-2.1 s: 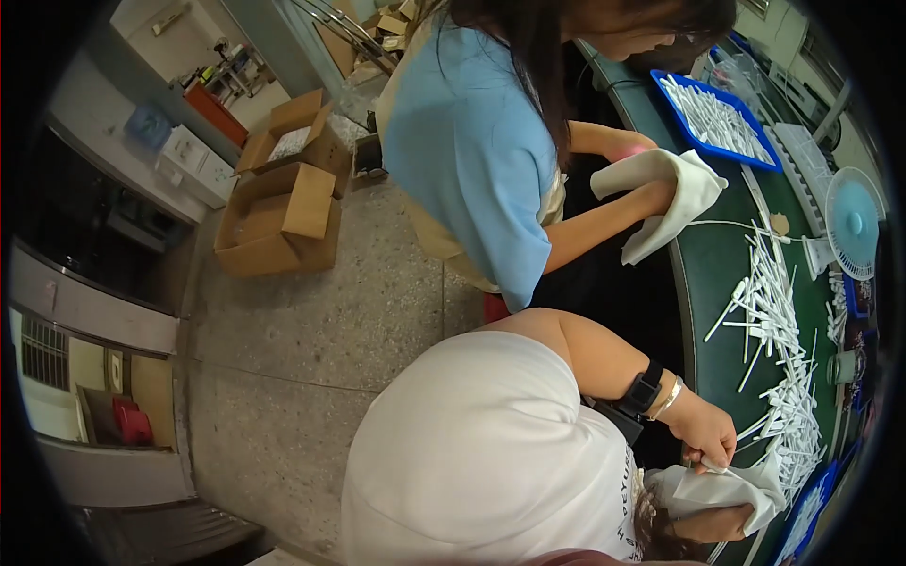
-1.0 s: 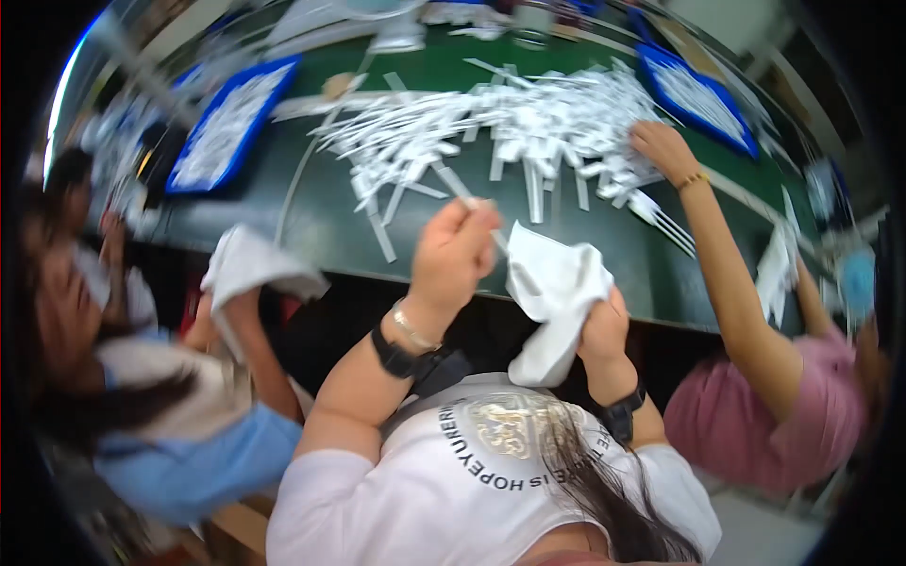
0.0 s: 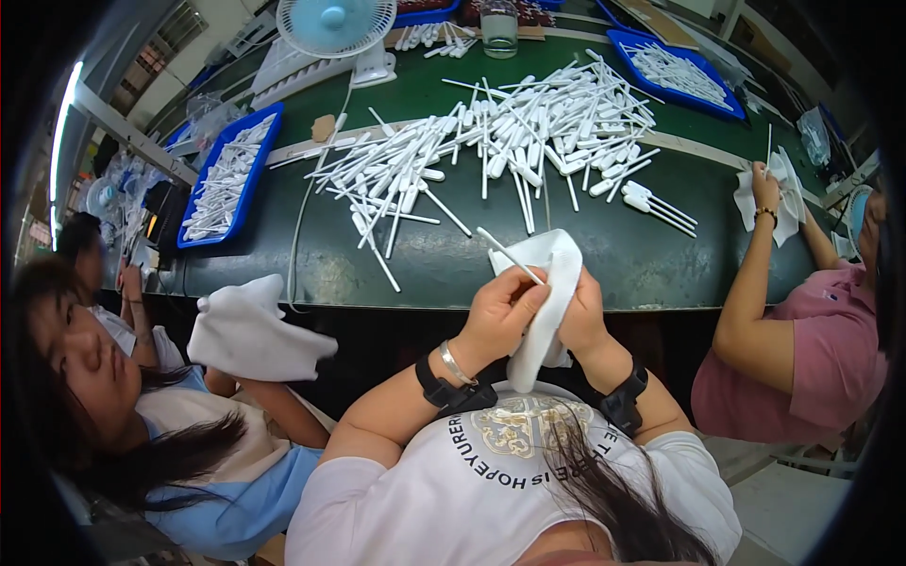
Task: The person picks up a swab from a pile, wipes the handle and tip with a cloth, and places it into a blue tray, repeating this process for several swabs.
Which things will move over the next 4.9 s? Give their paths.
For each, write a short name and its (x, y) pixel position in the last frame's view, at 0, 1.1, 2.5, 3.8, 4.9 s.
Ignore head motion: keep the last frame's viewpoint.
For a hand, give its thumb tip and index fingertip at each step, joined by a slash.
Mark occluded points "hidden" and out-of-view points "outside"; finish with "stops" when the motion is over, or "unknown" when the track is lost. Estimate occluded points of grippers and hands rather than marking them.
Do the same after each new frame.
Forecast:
white cloth: (546, 294) (580, 291) (586, 277) (561, 243) (536, 233)
white swab: hidden hidden (466, 157) (506, 221) (559, 225)
left hand: (541, 284)/(545, 281) (268, 145)/(262, 150) (473, 187)/(478, 184) (514, 260)/(519, 245) (530, 265)/(531, 258)
right hand: (546, 274)/(539, 267) (616, 256)/(596, 242) (619, 242)/(603, 224) (621, 218)/(589, 196) (583, 256)/(561, 237)

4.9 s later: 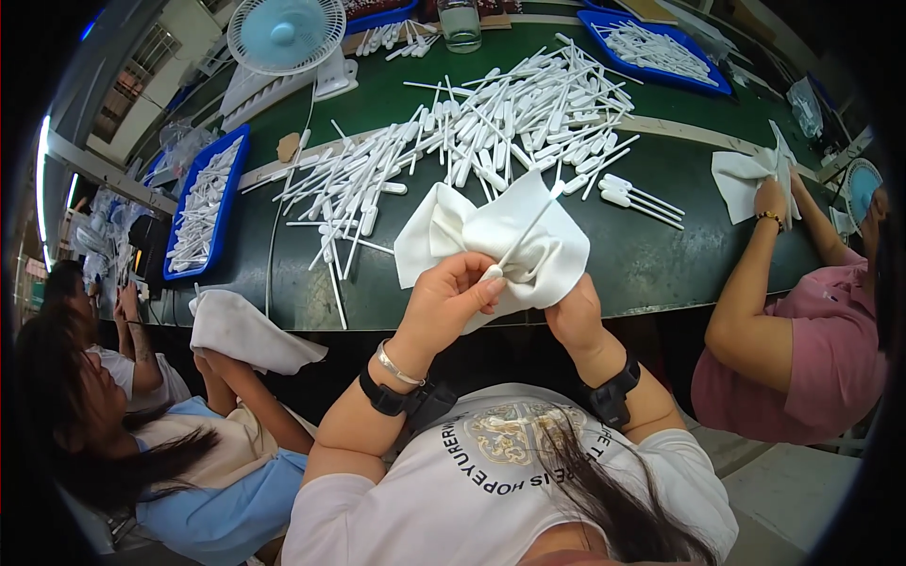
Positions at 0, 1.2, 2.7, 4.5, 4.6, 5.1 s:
white cloth: (503, 243) (500, 257) (517, 262) (465, 275) (462, 272) (465, 290)
white swab: (525, 233) (533, 259) (449, 244) (483, 275) (487, 256) hidden
left hand: (496, 280)/(498, 270) (486, 287)/(510, 301) (442, 234)/(452, 233) (496, 270)/(490, 260) (496, 254)/(493, 242) (244, 148)/(249, 151)
right hand: (554, 264)/(530, 244) (515, 286)/(510, 246) (499, 281)/(488, 267) (506, 252)/(493, 242) (509, 247)/(495, 237) (502, 270)/(492, 248)

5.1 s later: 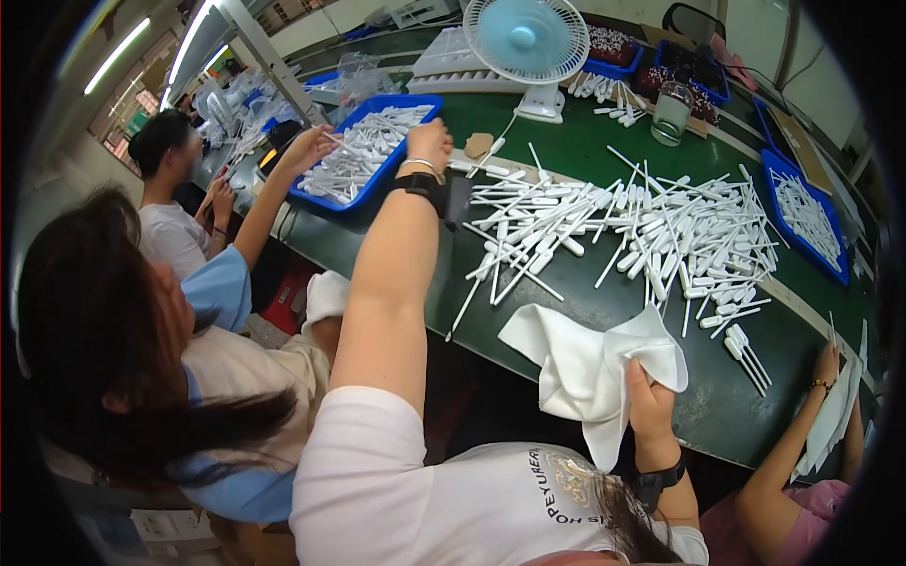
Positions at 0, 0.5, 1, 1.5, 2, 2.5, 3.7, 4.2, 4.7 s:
white cloth: (595, 368) (599, 364) (609, 372) (618, 380) (622, 377) (655, 376) (647, 377) (657, 382) (655, 376)
white swab: hidden hidden hidden hidden (635, 292) (641, 338) (650, 331) (669, 361) (652, 395)
left hand: (436, 119)/(440, 125) (423, 118)/(421, 109) (637, 276)/(628, 258) (640, 277)/(622, 266) (623, 307)/(622, 311) (620, 377)/(622, 374) (625, 378)/(629, 370) (637, 404)/(641, 397) (629, 407)/(631, 397)
right hand: (633, 367)/(633, 345) (627, 363)/(629, 339) (625, 368)/(625, 346) (626, 368)/(625, 348) (660, 361)/(655, 334) (659, 405)/(673, 361) (657, 416)/(675, 375) (649, 409)/(657, 372) (680, 399)/(681, 368)

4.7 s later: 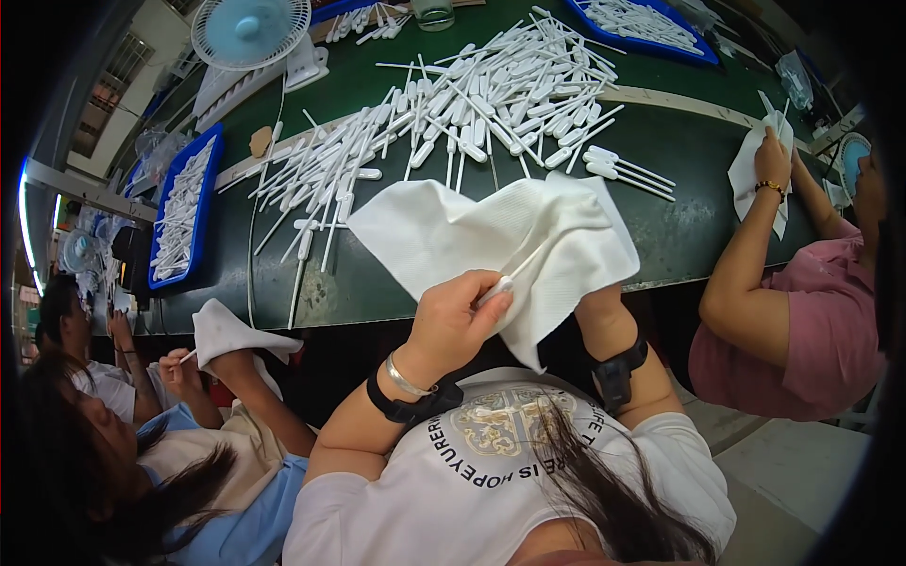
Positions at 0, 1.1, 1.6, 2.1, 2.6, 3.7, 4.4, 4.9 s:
white cloth: (510, 248) (511, 230) (505, 252) (514, 266) (510, 266) (494, 249) (480, 257) (479, 258)
white swab: (521, 267) (526, 238) (523, 199) (434, 223) (439, 226) (414, 181) hidden hidden
left hand: (502, 294)/(499, 283) (477, 279)/(481, 264) (484, 251)/(476, 209) (443, 218)/(458, 219) (449, 222)/(457, 226) (432, 185)/(440, 185) (232, 107)/(230, 104) (211, 120)/(208, 132)
right hand: (553, 255)/(538, 223) (589, 222)/(574, 186) (510, 258)/(501, 229) (517, 274)/(503, 242) (499, 272)/(492, 241) (510, 225)/(501, 209) (511, 239)/(502, 218) (511, 245)/(501, 228)

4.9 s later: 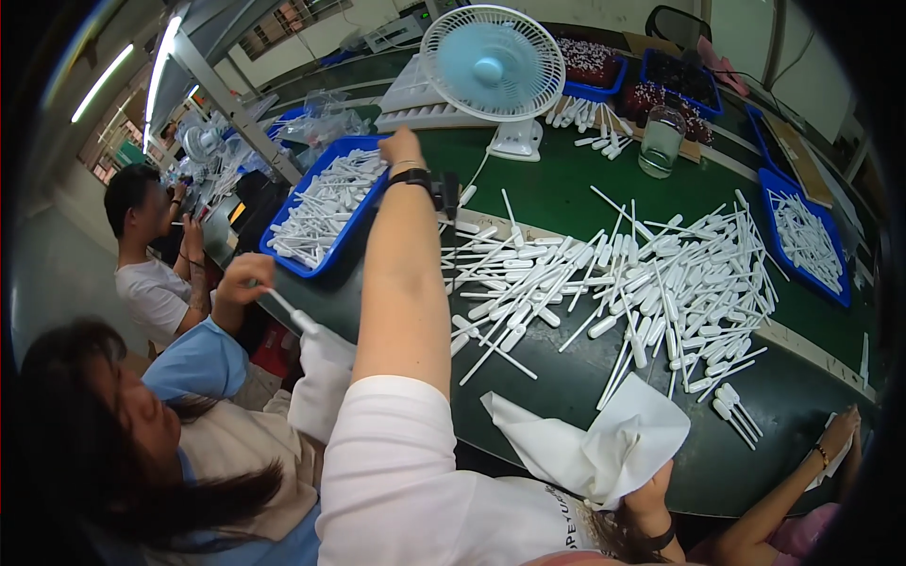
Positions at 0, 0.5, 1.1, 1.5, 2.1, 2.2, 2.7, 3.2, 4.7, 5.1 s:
white cloth: (602, 441) (609, 440) (611, 447) (625, 448) (619, 443) (621, 444) (640, 448) (627, 424) (614, 463) (609, 463)
white swab: hidden hidden (615, 316) (608, 414) (614, 438) (611, 419) (610, 390) (598, 391) (642, 444) (624, 451)
left hand: (406, 127)/(397, 135) (626, 282)/(619, 280) (613, 334)/(597, 340) (588, 447)/(587, 444) (592, 464)/(588, 461) (589, 459)/(583, 458) (595, 426)/(587, 428) (588, 431)/(583, 428) (591, 456)/(591, 476) (583, 450)/(588, 474)
right hand: (631, 447)/(631, 427) (626, 447)/(625, 424) (623, 448)/(618, 431) (638, 443)/(641, 422) (625, 447)/(635, 423) (642, 437)/(646, 413) (702, 445)/(694, 411) (679, 412)/(669, 382) (627, 472)/(636, 431) (612, 475)/(630, 439)

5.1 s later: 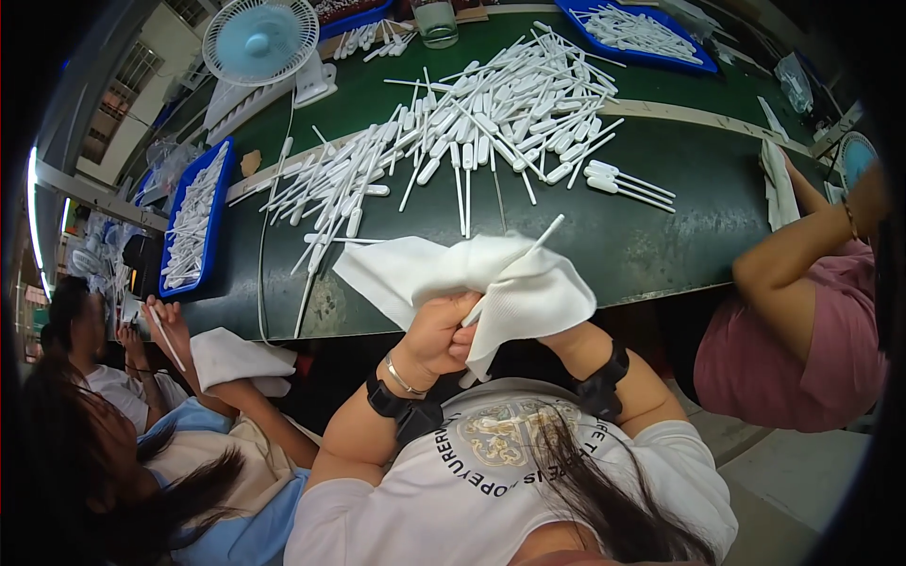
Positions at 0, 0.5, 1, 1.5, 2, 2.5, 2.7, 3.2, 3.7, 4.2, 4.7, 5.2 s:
white cloth: (493, 283) (491, 267) (484, 267) (507, 277) (497, 274) (485, 276) (490, 275) (501, 272) (479, 277) (470, 280) stops
white swab: (512, 270) (512, 231) (437, 235) (412, 254) (398, 238) (412, 244) (433, 238) (440, 228) (276, 107) (207, 166) hidden hidden
left hand: (470, 291)/(488, 310) (473, 270)/(496, 285) (448, 242)/(458, 242) (396, 240)/(414, 246) (376, 219)/(395, 233) (398, 225)/(420, 240) (435, 233)/(455, 241) (468, 243)/(478, 243) (281, 113)/(302, 106) (216, 164)/(218, 162) (222, 128)/(226, 125) (413, 147)/(402, 148)
right hand: (505, 294)/(499, 249) (509, 279)/(495, 254) (476, 267)/(469, 244) (514, 270)/(503, 245) (507, 262)/(496, 240) (488, 271)/(476, 253) (496, 257)/(486, 239) (512, 261)/(503, 239) (506, 239)/(492, 218) (499, 261)/(490, 231) (497, 265)/(488, 239) (492, 270)/(479, 254)

